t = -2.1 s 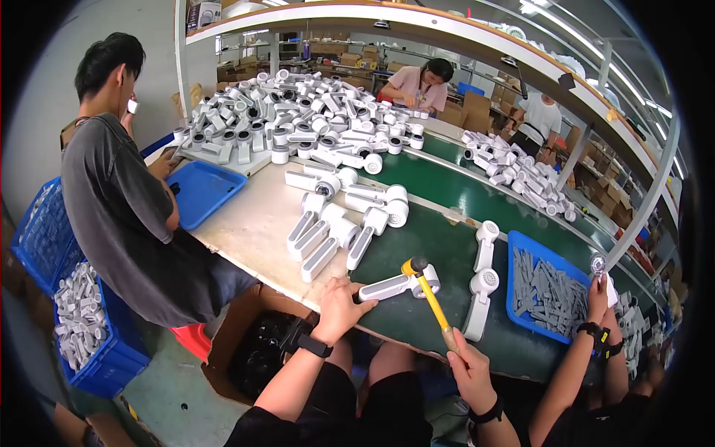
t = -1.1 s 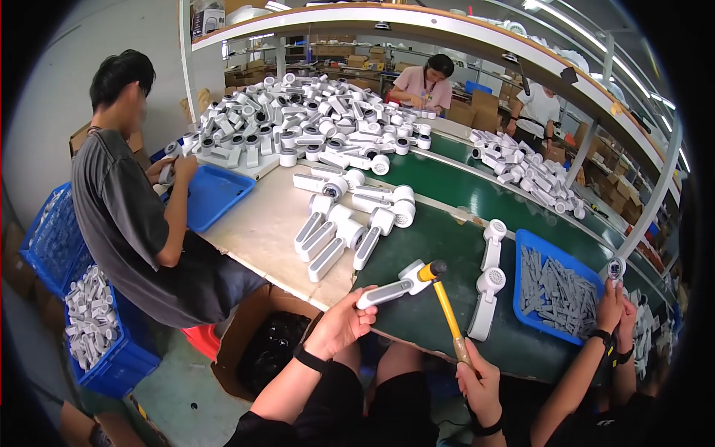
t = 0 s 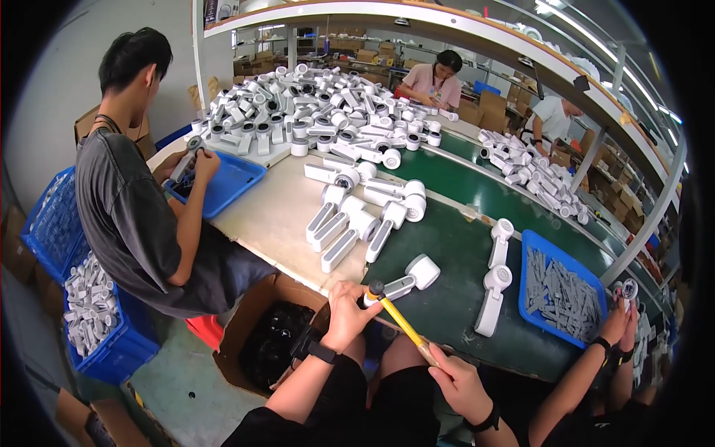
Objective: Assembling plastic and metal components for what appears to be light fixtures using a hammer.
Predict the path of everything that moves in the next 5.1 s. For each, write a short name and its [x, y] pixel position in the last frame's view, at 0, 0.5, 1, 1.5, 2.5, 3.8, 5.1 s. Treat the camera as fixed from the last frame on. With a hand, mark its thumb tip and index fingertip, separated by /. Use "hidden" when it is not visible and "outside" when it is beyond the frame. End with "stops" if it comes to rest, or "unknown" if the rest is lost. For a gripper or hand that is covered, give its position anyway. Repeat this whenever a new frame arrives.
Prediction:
yellow-handled mallet: [403, 323] [427, 314] [439, 306] [450, 323] [489, 347] [448, 316] [437, 320]
white plastic housing with grey strip: [402, 283] [402, 286] [408, 280] [386, 235] [339, 215] stops
white plastic housing with grey strip: [493, 299] [493, 299] [493, 299] [493, 299] [490, 292] [441, 288] [440, 288]
left hand: [384, 303]/[370, 293] [385, 303]/[375, 290] [387, 300]/[379, 284] [376, 249]/[376, 233] [471, 323]/[476, 293] [416, 302]/[412, 291] [407, 307]/[402, 296]
right hand: [432, 372]/[433, 344] [449, 364]/[454, 337] [452, 357]/[457, 331] [457, 376]/[465, 351] [481, 392]/[493, 371] [468, 369]/[473, 341] [460, 374]/[465, 346]

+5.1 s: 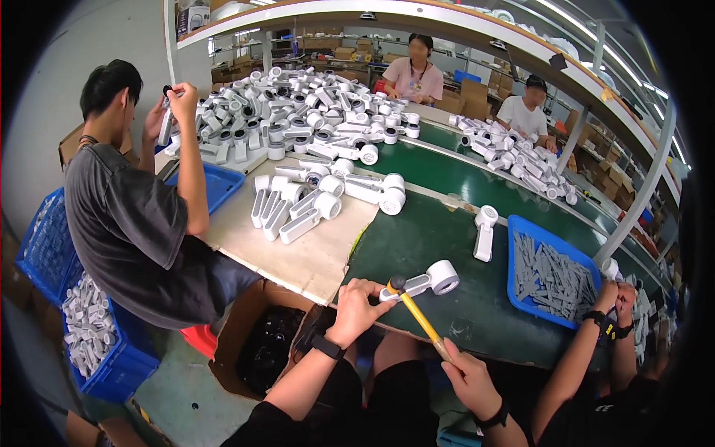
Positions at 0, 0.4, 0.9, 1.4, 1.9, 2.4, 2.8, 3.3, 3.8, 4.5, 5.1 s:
yellow-handled mallet: [419, 316] [442, 308] [449, 309] [432, 303] [415, 305] [391, 319] [426, 299] [446, 318] [485, 337] [461, 345] [426, 307]
white plastic housing with grey strip: [420, 284] [417, 287] [418, 285] [390, 279] [389, 279] [394, 274] [390, 279] [316, 232] stops
white plastic housing with grey strip: [485, 232] [485, 232] [485, 232] [485, 232] [485, 232] [485, 232] [485, 232] [485, 232] [479, 230] [430, 275] [401, 286]
left hand: [390, 305]/[383, 295] [390, 306]/[382, 294] [390, 301]/[384, 284] [373, 295]/[362, 282] [371, 295]/[364, 286] [372, 294]/[361, 283] [373, 294]/[363, 284] [301, 249]/[289, 241] [485, 263]/[473, 236] [411, 289]/[409, 278] [378, 297]/[370, 285]
right hand: [448, 369]/[450, 341] [462, 360]/[467, 333] [463, 359]/[468, 333] [456, 358]/[459, 328] [440, 353]/[443, 325] [423, 363]/[423, 337] [448, 349]/[451, 323] [455, 367]/[461, 345] [481, 384]/[493, 362] [462, 392]/[472, 369] [451, 364]/[455, 335]

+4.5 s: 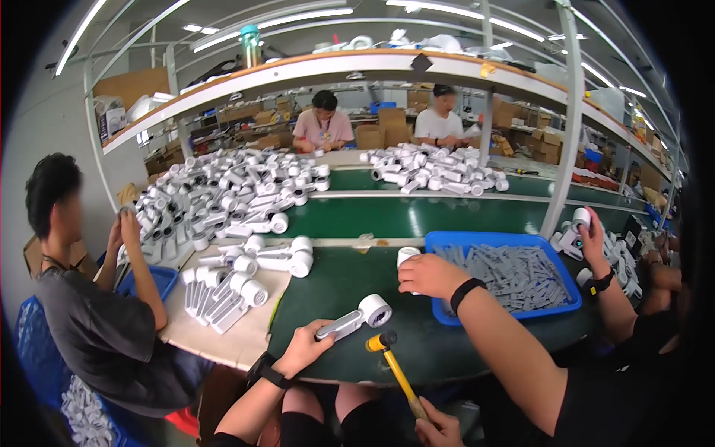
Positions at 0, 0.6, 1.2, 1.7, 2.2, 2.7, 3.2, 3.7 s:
yellow-handled mallet: [401, 377] [345, 352] [350, 350] [345, 360] [366, 335] [326, 362] [324, 362] [337, 362]
white plastic housing with grey strip: [353, 320] [323, 337] [325, 338] stops
left hand: [338, 337]/[336, 326] [308, 352]/[300, 342] [312, 355]/[303, 343] stops
right hand: [418, 419]/[421, 396] [386, 398]/[381, 371] [389, 394]/[382, 369] [386, 397]/[379, 370] [391, 395]/[386, 365] [373, 405]/[363, 377] [369, 401]/[359, 375] [379, 403]/[371, 378]

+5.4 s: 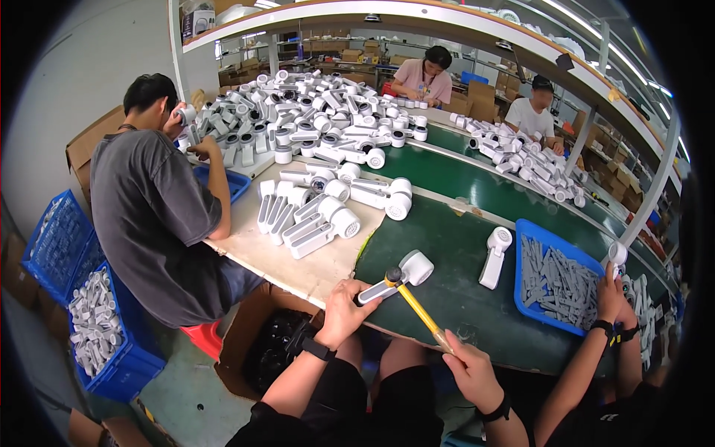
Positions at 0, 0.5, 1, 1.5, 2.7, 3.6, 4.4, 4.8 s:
yellow-handled mallet: [419, 310] [396, 324] [435, 300] [431, 303] [461, 316] [500, 361] [458, 324] [452, 328]
white plastic housing with grey strip: [394, 282] [398, 279] [397, 281] [399, 281] [340, 246] stops
white plastic housing with grey strip: hidden hidden hidden hidden [585, 239] [518, 272] [456, 301] [449, 298]
left hand: [377, 302]/[369, 293] [379, 302]/[366, 293] [380, 302]/[370, 292] [380, 301]/[372, 291] [322, 262]/[308, 254] [507, 300]/[507, 271] [412, 309]/[407, 296] [414, 310]/[410, 299]
right hand: [449, 363]/[449, 336] [431, 369]/[432, 341] [453, 349]/[458, 323] [451, 352]/[454, 327] [469, 372]/[480, 345] [486, 408]/[499, 388] [475, 377]/[486, 350] [471, 379]/[476, 353]

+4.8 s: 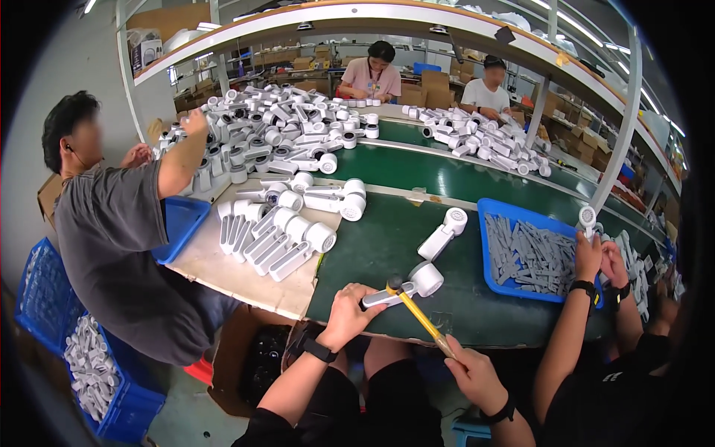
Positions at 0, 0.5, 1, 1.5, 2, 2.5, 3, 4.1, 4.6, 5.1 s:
yellow-handled mallet: [421, 317] [423, 308] [407, 309] [410, 310] [410, 311] [430, 311] [436, 312] [399, 307] [384, 311] [375, 320]
white plastic housing with grey strip: [403, 289] [394, 293] [393, 292] [394, 293] [397, 292] [398, 292] [399, 293] [370, 287] stops
left hand: [382, 306]/[375, 296] [378, 311]/[372, 297] [371, 313]/[363, 303] [373, 313]/[364, 301] [372, 313]/[363, 301] [370, 313]/[364, 302] [371, 313]/[363, 303] [356, 303]/[347, 293] [357, 306]/[344, 299] [356, 306]/[338, 302]
right hand: [451, 365]/[450, 338] [449, 363]/[451, 335] [440, 364]/[438, 335] [437, 365]/[436, 337] [439, 366]/[439, 337] [457, 364]/[459, 336] [459, 358]/[461, 333] [427, 354]/[426, 327] [421, 363]/[418, 335] [414, 367]/[410, 340]

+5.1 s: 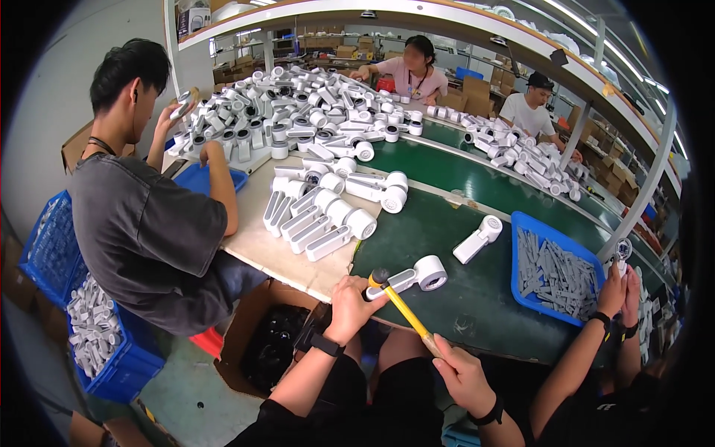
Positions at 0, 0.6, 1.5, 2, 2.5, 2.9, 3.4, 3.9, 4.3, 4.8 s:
yellow-handled mallet: [407, 313] [438, 302] [468, 330] [481, 344] [467, 312] [453, 319] [462, 309] [437, 318] [442, 313] [461, 314]
white plastic housing with grey strip: [407, 279] [407, 279] [367, 242] stops
white plastic housing with grey strip: [478, 239] [478, 239] [478, 239] [469, 253] [438, 294] stops
left hand: [386, 298]/[368, 290] [387, 297]/[375, 288] [441, 260]/[440, 242] [452, 275]/[446, 254] [408, 301]/[405, 285] [413, 303]/[407, 290] stops
right hand: [436, 365]/[437, 337] [454, 353]/[459, 326] [470, 378]/[481, 354] [479, 386]/[490, 361] [471, 372]/[481, 345] [470, 371]/[474, 346] [472, 370]/[479, 341] [460, 371]/[463, 343] [461, 368]/[467, 338] [472, 371]/[478, 344]

